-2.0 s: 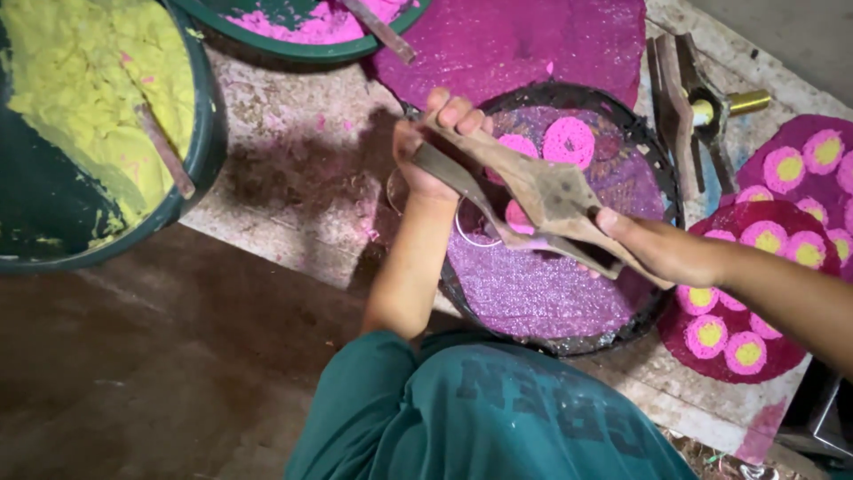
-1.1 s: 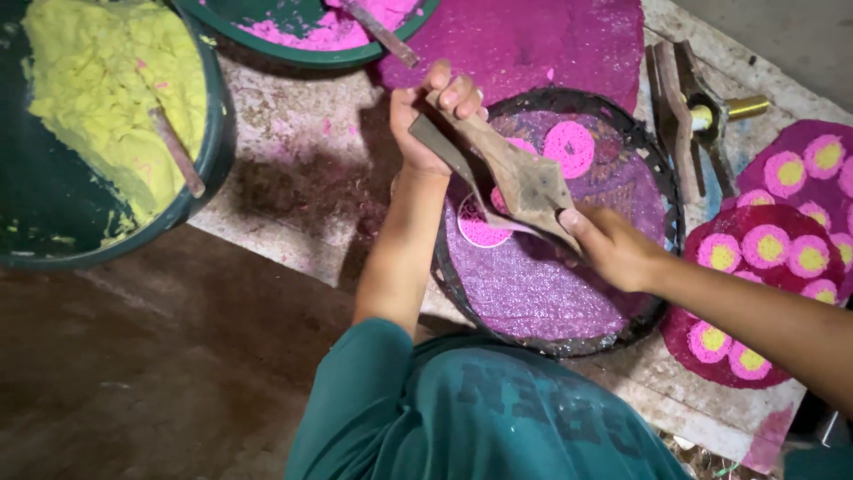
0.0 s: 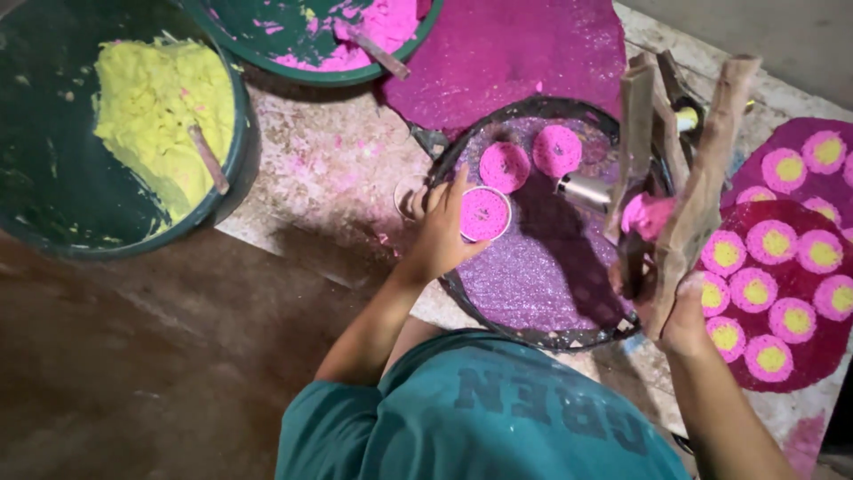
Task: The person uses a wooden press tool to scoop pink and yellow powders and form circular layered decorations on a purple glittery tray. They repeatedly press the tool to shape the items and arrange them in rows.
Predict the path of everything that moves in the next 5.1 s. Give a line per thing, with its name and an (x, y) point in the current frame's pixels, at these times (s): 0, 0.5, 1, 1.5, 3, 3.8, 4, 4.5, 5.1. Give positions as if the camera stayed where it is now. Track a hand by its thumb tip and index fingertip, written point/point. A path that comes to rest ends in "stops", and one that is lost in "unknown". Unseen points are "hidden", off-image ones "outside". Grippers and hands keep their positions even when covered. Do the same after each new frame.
wooden dough press: (662, 213) (694, 224) (672, 231) (576, 201) (563, 160) (730, 237) (752, 235) (536, 368) (185, 216)
white ring mold: (484, 215) (532, 204) (544, 213) hidden (531, 208) (556, 206) (577, 199) (552, 188) (552, 188)
left hand: (492, 242)/(465, 166) (530, 241)/(516, 155) (535, 222)/(528, 188) (468, 113)/(508, 118) (474, 95)/(510, 96) (559, 244)/(569, 156) (589, 240)/(618, 146) (501, 394)/(541, 355) (144, 235)/(171, 216)
right hand: (705, 280)/(630, 249) (729, 294)/(666, 259) (709, 294)/(648, 268) (633, 209)/(617, 261) (607, 182)/(611, 202) (750, 290)/(690, 267) (740, 315)/(693, 284) (590, 366)/(590, 305) (314, 219)/(310, 175)

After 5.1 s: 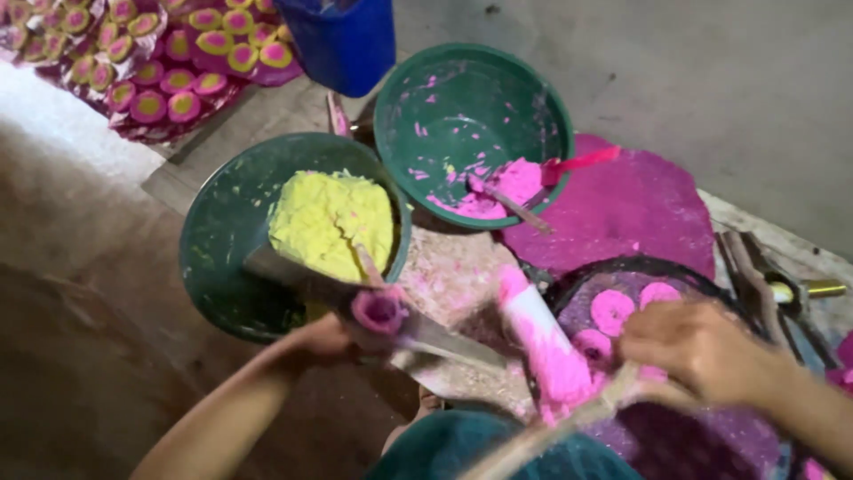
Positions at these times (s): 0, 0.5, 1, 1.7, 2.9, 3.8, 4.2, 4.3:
wooden dough press: (467, 357) (392, 132) (361, 104) (364, 102) (422, 209) (412, 212) (404, 215) (401, 220)
wooden spatula with pink dough: (510, 204) (516, 190) (522, 174) (506, 222) (538, 236) (565, 227) (567, 252) (565, 254)
left hand: (405, 361)/(417, 345) (401, 175)/(403, 166) (378, 116)/(362, 104) (379, 112)/(365, 100) (428, 244)/(429, 192) (420, 233)/(418, 192) (421, 243)/(423, 205) (415, 235)/(413, 195)
right hand: (629, 395)/(617, 353) (479, 211)/(491, 165) (510, 163)/(511, 153) (486, 208)/(476, 196) (468, 238)/(462, 222) (533, 241)/(510, 215) (506, 259)/(490, 242) (517, 254)/(506, 235)

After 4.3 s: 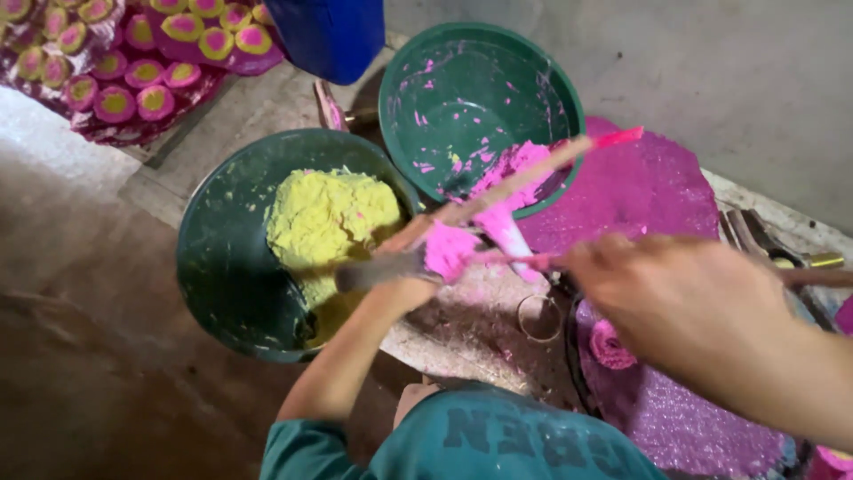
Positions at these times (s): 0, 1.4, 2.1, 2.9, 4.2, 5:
wooden dough press: (450, 240) (418, 175) (357, 122) (760, 465) outside outside
white ring mold: (714, 339) (714, 339) (714, 339) (714, 339) (731, 444) (770, 452)
wooden spatula with pink dough: (640, 269) (506, 258) (567, 186) (759, 247) hidden hidden
left hand: (466, 254)/(463, 213) (435, 190)/(421, 154) (388, 161)/(374, 135) (707, 468)/(712, 423) (732, 477)/(736, 471) (781, 433)/(837, 386)
right hand: (612, 282)/(594, 261) (510, 278)/(497, 242) (557, 177)/(549, 165) outside outside outside

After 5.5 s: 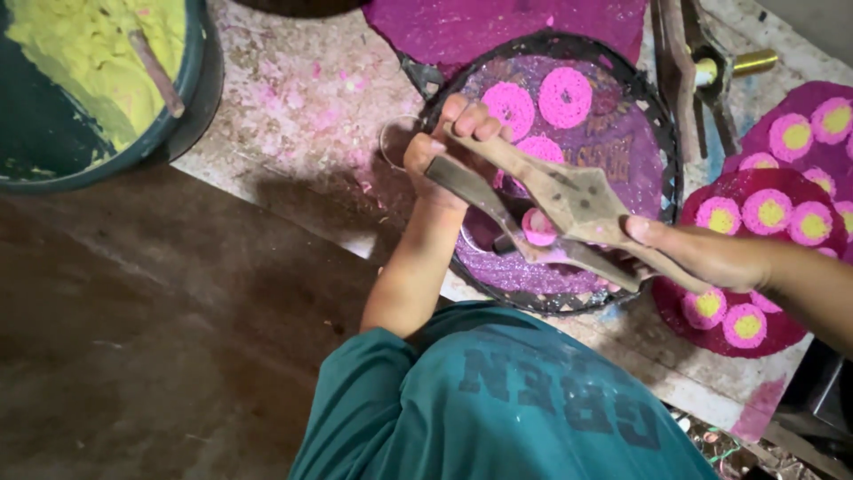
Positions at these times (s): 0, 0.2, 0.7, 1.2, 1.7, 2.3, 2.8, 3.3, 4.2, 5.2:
wooden dough press: (560, 213) (539, 207) (530, 201) (507, 195) (628, 179) (673, 215) (701, 234) (726, 252) (614, 234) (568, 201)
white ring mold: (485, 227) (485, 227) (485, 227) (485, 227) (485, 227) (495, 221) (495, 224) (561, 241) (541, 233) (541, 233)
left hand: (435, 145)/(447, 117) (409, 117)/(429, 115) (428, 114)/(434, 116) (399, 95)/(410, 100) (491, 154)/(482, 120) (503, 247)/(473, 194) (503, 247)/(476, 199) (560, 274)/(555, 212) (525, 116)/(562, 121) (496, 95)/(508, 107)
right hand: (635, 220)/(595, 241) (605, 219)/(588, 246) (588, 222)/(578, 252) (555, 222)/(541, 228) (675, 224)/(632, 216) (707, 286)/(621, 256) (737, 307)/(651, 261) (758, 325)/(667, 272) (661, 263)/(622, 296) (601, 240)/(595, 244)

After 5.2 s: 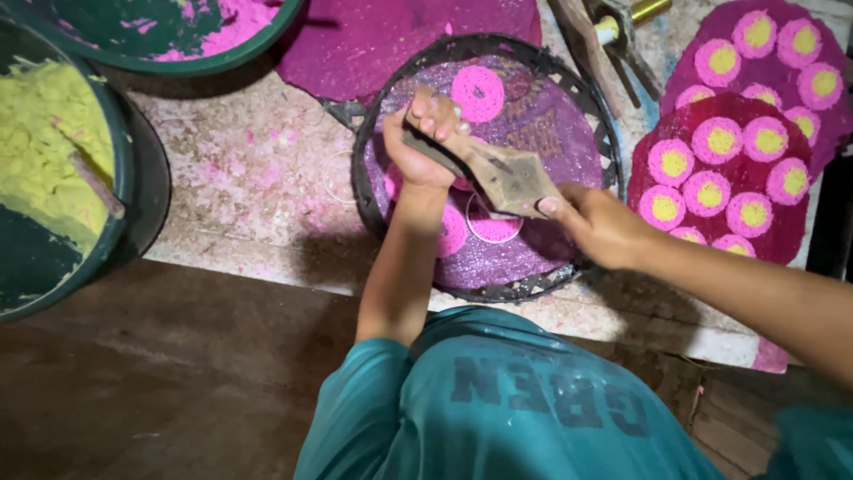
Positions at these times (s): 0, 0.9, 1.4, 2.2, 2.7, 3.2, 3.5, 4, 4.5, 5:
wooden dough press: (504, 177) (550, 185) (660, 243) (619, 269) (511, 328) (477, 327) (349, 250) (94, 87) outside outside
white ring mold: (494, 216) (494, 216) (486, 214) (531, 188) (552, 172) stops
left hand: (402, 110)/(416, 116) (494, 157)/(517, 169) (473, 241)/(507, 162) (534, 233)/(598, 154) (528, 345)/(523, 318) (415, 317)/(424, 294) (301, 292)/(332, 279) (116, 153)/(124, 134) outside outside
right hand: (546, 201)/(548, 205) (590, 219)/(588, 225) (644, 295)/(614, 259) (572, 305)/(574, 289) (555, 353)/(582, 262) (588, 352)/(583, 311) (487, 128)/(460, 133) (123, 9)/outside outside outside

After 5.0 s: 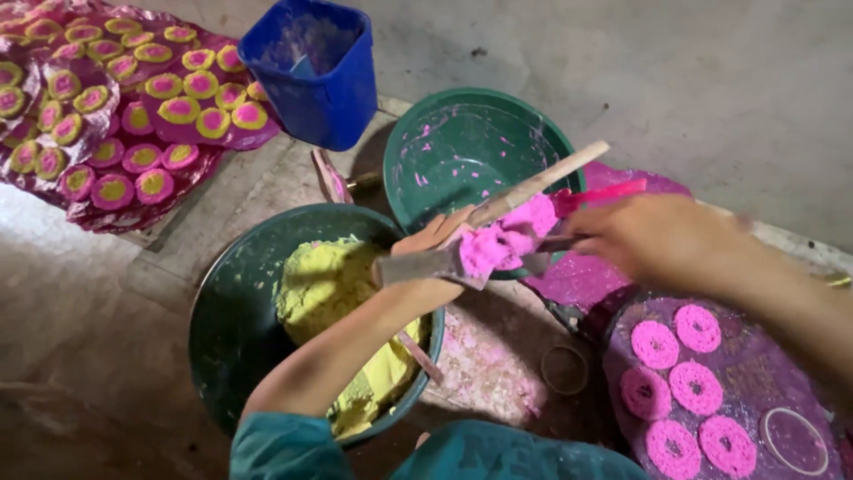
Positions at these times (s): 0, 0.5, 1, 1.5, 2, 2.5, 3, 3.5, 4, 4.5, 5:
wooden dough press: (473, 243) (457, 256) (409, 227) (407, 210) (370, 144) (657, 370) outside outside outside outside outside
white ring mold: (796, 441) (796, 441) (796, 441) (796, 441) (796, 441) (796, 441) (796, 441) (796, 441) (796, 441) (796, 441) (676, 468)
wooden spatula with pink dough: (573, 241) (615, 284) (565, 261) (505, 255) (539, 212) (538, 221) stops
round woven tray with purple liner: (726, 397) (726, 397) (726, 397) (726, 397) (726, 397) (726, 397) (726, 397) (726, 397) (706, 402) (756, 413) (756, 413)
left hand: (476, 255)/(475, 217) (464, 275)/(461, 239) (436, 245)/(428, 234) (437, 238)/(423, 210) (391, 184)/(385, 168) (576, 375)/(578, 352) outside (683, 470)/(644, 415) (613, 325)/(621, 304) (715, 458)/(699, 433) (698, 459)/(690, 447)
right hand: (583, 259)/(565, 240) (626, 307)/(576, 257) (578, 284)/(550, 244) (506, 271)/(496, 242) (530, 220)/(519, 197) (798, 407)/(835, 314) outside outside outside outside outside

